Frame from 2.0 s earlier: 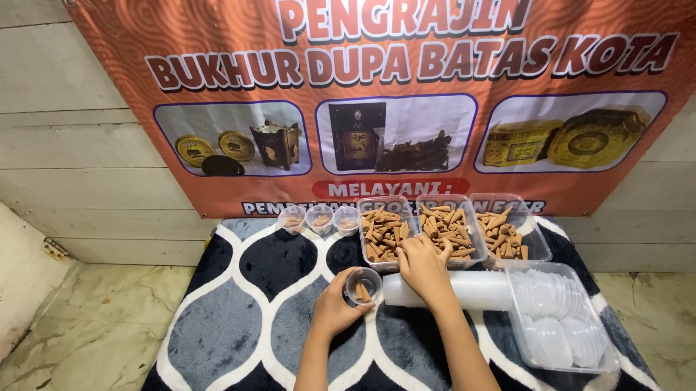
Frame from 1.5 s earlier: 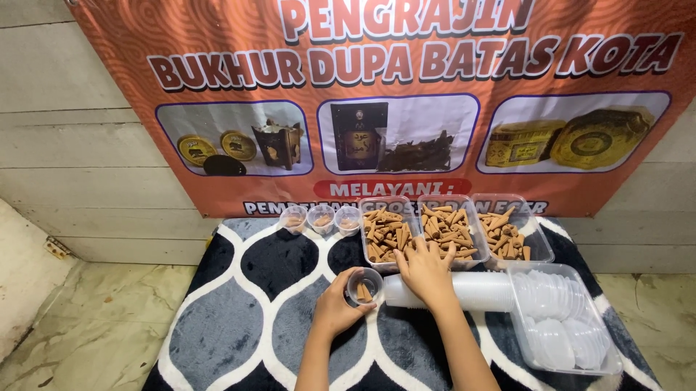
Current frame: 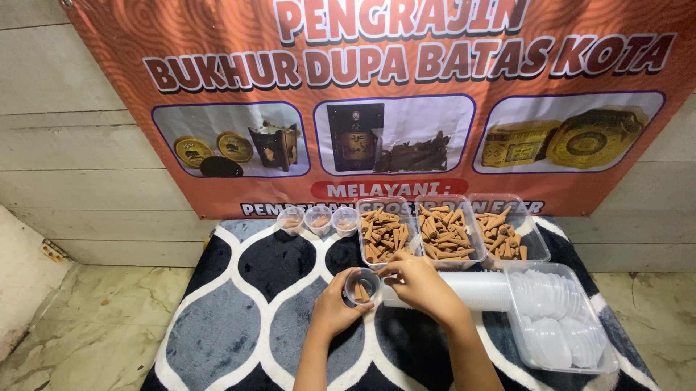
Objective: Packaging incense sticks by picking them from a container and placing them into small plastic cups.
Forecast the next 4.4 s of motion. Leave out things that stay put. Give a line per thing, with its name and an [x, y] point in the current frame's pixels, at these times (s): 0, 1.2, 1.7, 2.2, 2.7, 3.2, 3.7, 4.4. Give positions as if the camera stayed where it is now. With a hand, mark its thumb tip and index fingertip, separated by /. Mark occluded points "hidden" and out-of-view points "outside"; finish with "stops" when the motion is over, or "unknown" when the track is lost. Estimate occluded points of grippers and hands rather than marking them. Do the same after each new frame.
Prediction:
brown incense cone: [389, 276] [366, 290] [369, 289] [370, 289] [369, 290] [369, 290] [369, 291] hidden
right hand: [393, 283]/[378, 278] [377, 290]/[362, 278] [376, 261]/[376, 259] [373, 260]/[386, 262] [373, 259]/[385, 267] [377, 257]/[380, 265] [370, 268]/[373, 263] [371, 283]/[371, 286]

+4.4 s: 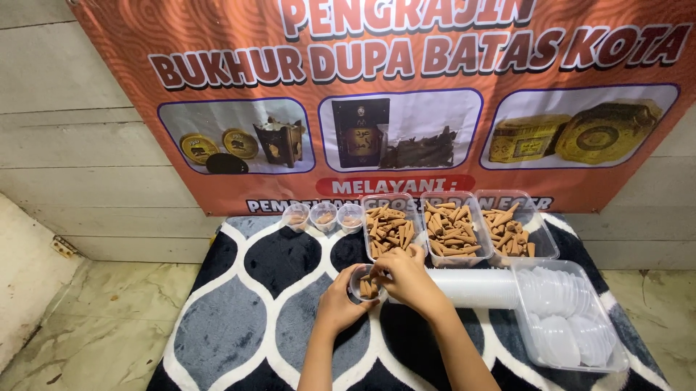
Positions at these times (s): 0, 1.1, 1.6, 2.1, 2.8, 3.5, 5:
right hand: [376, 280]/[376, 283] [392, 249]/[391, 249] [385, 255]/[396, 256] [383, 255]/[397, 266] [386, 260]/[400, 269] [383, 255]/[389, 254] [524, 280]/[528, 278]

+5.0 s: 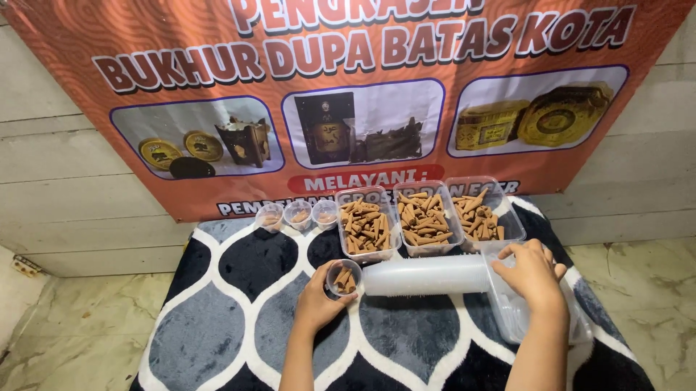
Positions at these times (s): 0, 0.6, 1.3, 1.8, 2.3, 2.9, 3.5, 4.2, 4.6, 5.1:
small clear plastic cup: [344, 278] [343, 279] [338, 277] [337, 274] [334, 274] [332, 281] [361, 305] [370, 296] stops
round clear plastic lid: hidden [520, 257] [342, 271] [340, 268] [334, 271] [332, 277] [361, 301] [371, 291] [367, 299] [368, 296]
left hand: [354, 296]/[340, 263] [354, 296]/[340, 263] [359, 289]/[329, 264] [352, 288]/[327, 264] [321, 285]/[326, 261] [325, 269]/[330, 263] [356, 290]/[361, 284] [376, 300]/[362, 279] [361, 293]/[367, 279] [369, 288]/[365, 277]
right hand: [495, 263]/[499, 260] [507, 251]/[508, 256] [356, 257]/[353, 255] [354, 260]/[351, 254] [349, 264]/[340, 260] [344, 271]/[335, 259] [365, 296]/[363, 281] [388, 287]/[379, 273] [372, 293]/[373, 279] [375, 288]/[371, 276]

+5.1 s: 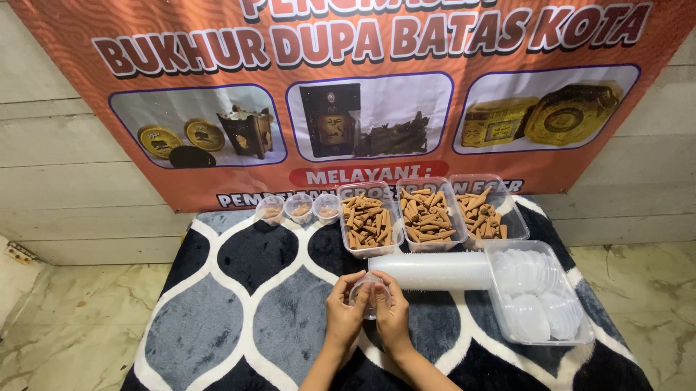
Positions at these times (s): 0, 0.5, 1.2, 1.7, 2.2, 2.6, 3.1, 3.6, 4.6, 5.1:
small clear plastic cup: [369, 298] [362, 302] [359, 300] [358, 302] [362, 301] [385, 296] [361, 291] [364, 293] stops
round clear plastic lid: [369, 293] [361, 299] [359, 297] [358, 299] [362, 298] [385, 293] [361, 287] [364, 289] stops
left hand: [371, 285]/[366, 274] [394, 331]/[362, 297] outside/[185, 389] outside unknown
right hand: [376, 286]/[372, 273] [377, 291]/[368, 275] [371, 286]/[361, 277] [346, 297]/[357, 279] [353, 299]/[365, 286] [381, 286]/[389, 280] [370, 280]/[376, 284] [369, 282]/[373, 276] [370, 285]/[376, 278] [368, 286]/[367, 275]

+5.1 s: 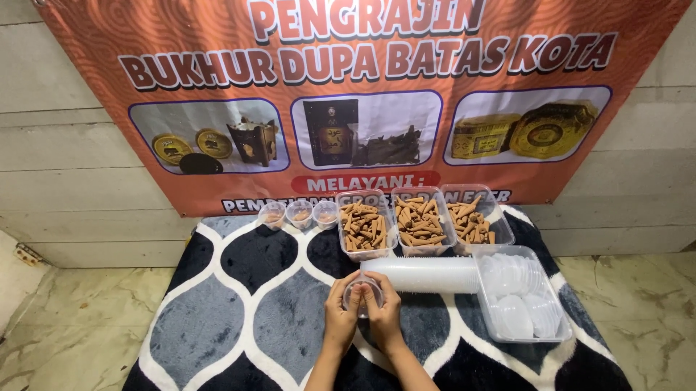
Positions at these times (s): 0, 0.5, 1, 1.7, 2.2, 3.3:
small clear plastic cup: [362, 296] [375, 288] [361, 301] [364, 295] [351, 295] [366, 294]
round clear plastic lid: [362, 293] [375, 285] [361, 297] [364, 291] [351, 292] [366, 289]
left hand: [360, 288]/[361, 274] [371, 294]/[362, 273] [354, 288]/[355, 276] [364, 291]/[357, 275] [344, 286]/[341, 273] [355, 288]/[354, 276]
right hand: [363, 287]/[363, 277] [387, 283]/[387, 267] [366, 286]/[372, 273] [373, 289]/[367, 275] [361, 289]/[363, 286] [376, 284]/[377, 280]

